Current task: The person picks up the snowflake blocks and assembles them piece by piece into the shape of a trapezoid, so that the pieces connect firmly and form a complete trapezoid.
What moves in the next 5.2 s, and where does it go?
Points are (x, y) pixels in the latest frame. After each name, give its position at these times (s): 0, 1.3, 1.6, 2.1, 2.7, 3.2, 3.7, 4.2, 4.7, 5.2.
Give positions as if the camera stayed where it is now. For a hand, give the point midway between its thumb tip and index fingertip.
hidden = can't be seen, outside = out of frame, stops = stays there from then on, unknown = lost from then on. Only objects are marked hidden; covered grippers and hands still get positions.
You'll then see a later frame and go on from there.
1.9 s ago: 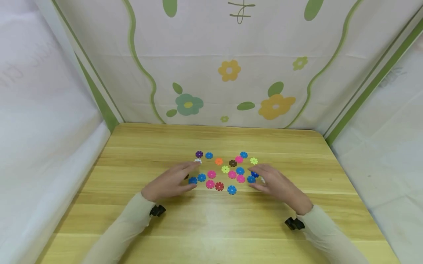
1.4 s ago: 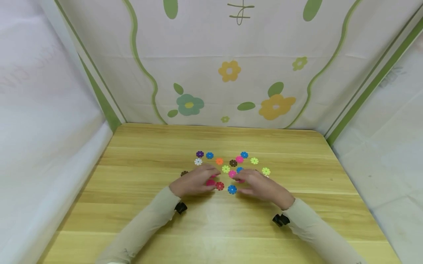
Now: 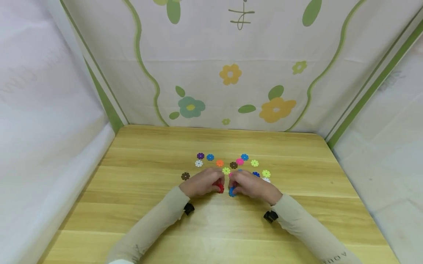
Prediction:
red snowflake block: (220, 188) (217, 183) (215, 184) (216, 187) (216, 188) (215, 191) (213, 192) (208, 197) (197, 191) (196, 191)
blue snowflake block: (232, 191) (226, 178) (225, 179) (222, 181) (222, 182) (221, 187) (218, 189) (216, 191) (205, 190) (204, 190)
left hand: (222, 190) (217, 185) (216, 185) (216, 187) (217, 187) (217, 191) (216, 190) (215, 193) (205, 195) (204, 195)
right hand: (231, 194) (229, 180) (227, 181) (225, 183) (223, 185) (222, 188) (220, 191) (217, 193) (209, 188) (209, 189)

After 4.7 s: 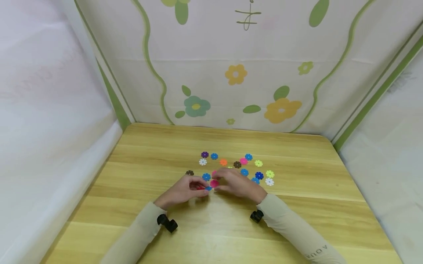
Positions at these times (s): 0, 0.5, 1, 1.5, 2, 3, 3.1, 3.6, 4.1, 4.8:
red snowflake block: (200, 188) (200, 189) (201, 188) (204, 186) (207, 186) (206, 187) (206, 187) (206, 186) (204, 187) (199, 200)
blue snowflake block: (208, 188) (207, 188) (208, 187) (211, 185) (214, 185) (213, 187) (212, 187) (212, 186) (211, 187) (204, 196)
pink snowflake block: (215, 183) (214, 184) (221, 187) (225, 179) (222, 182) (218, 184) (217, 184) (217, 183) (216, 185) (210, 191)
right hand: (212, 186) (212, 188) (222, 188) (226, 181) (224, 183) (219, 186) (218, 186) (218, 185) (217, 187) (210, 193)

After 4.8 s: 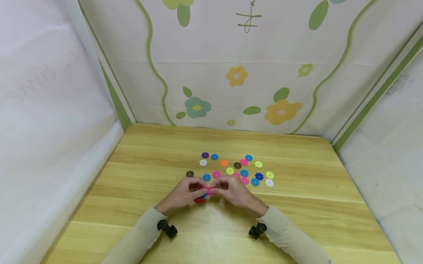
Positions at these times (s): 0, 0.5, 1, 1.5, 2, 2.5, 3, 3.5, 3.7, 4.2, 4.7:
red snowflake block: (199, 200) (183, 198) (180, 197) (182, 198) (190, 197) (194, 199) (195, 200) (196, 201) (196, 201) (194, 203) (192, 201)
blue snowflake block: (204, 196) (188, 193) (184, 192) (187, 192) (196, 191) (199, 194) (201, 194) (202, 196) (202, 196) (199, 197) (197, 196)
pink snowflake block: (211, 191) (193, 187) (190, 186) (193, 186) (201, 186) (205, 189) (207, 191) stops
blue snowflake block: hidden (198, 180) (197, 181) (203, 184) (215, 180) (214, 184) (213, 185) stops
left hand: (208, 193) (191, 188) (187, 187) (191, 187) (200, 186) (204, 189) stops
right hand: (210, 193) (202, 184) (194, 182) (201, 186) (216, 183) (216, 186) (216, 188) (213, 188) stops

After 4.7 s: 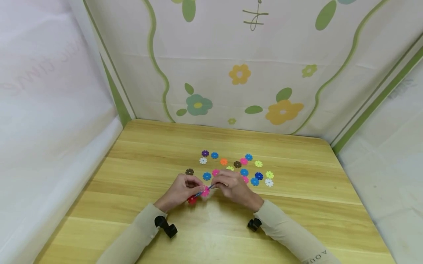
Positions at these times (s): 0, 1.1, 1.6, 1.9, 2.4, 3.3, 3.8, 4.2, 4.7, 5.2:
red snowflake block: (192, 200) (188, 210) (185, 211) (186, 211) (186, 211) (188, 203) (191, 196) stops
blue snowflake block: (198, 195) (193, 205) (190, 205) (190, 205) (190, 205) (192, 198) hidden hidden hidden (196, 196)
pink snowflake block: (205, 191) (200, 201) (195, 201) (196, 201) (196, 200) (197, 195) (200, 185) (201, 185) (203, 188) (203, 193)
blue snowflake block: (211, 187) hidden (200, 192) (200, 192) (200, 191) (201, 186) (206, 183) stops
brown snowflake block: (190, 172) (190, 172) (190, 172) (190, 172) (189, 172) (208, 173) (214, 178) (213, 181) (213, 182) (211, 185)
right hand: (212, 186) (204, 196) (197, 182) (190, 174) (187, 175) (210, 174) (214, 179) (214, 183) (212, 183) (211, 185)

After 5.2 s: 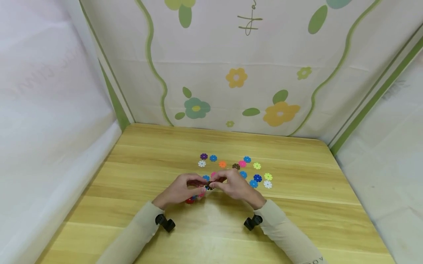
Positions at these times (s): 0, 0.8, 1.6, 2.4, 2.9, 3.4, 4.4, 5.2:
blue snowflake block: (206, 177) (206, 177) (207, 177) (217, 176) (221, 175) (219, 178) (219, 184) (214, 184)
right hand: (209, 187) (210, 175) (205, 183) (218, 178) (221, 178) (219, 181) (218, 186) (220, 181)

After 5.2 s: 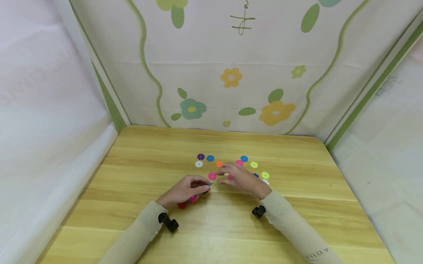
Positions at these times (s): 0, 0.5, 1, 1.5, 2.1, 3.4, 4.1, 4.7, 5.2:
brown snowflake block: (204, 191) (198, 183) (198, 183) (199, 183) (200, 182) stops
left hand: (210, 187) (207, 186) (205, 186) (207, 184) (208, 183) (210, 177) stops
right hand: (216, 182) (210, 177) (213, 181) (220, 176) (216, 177) (212, 178) (239, 176) (240, 184) (240, 185)

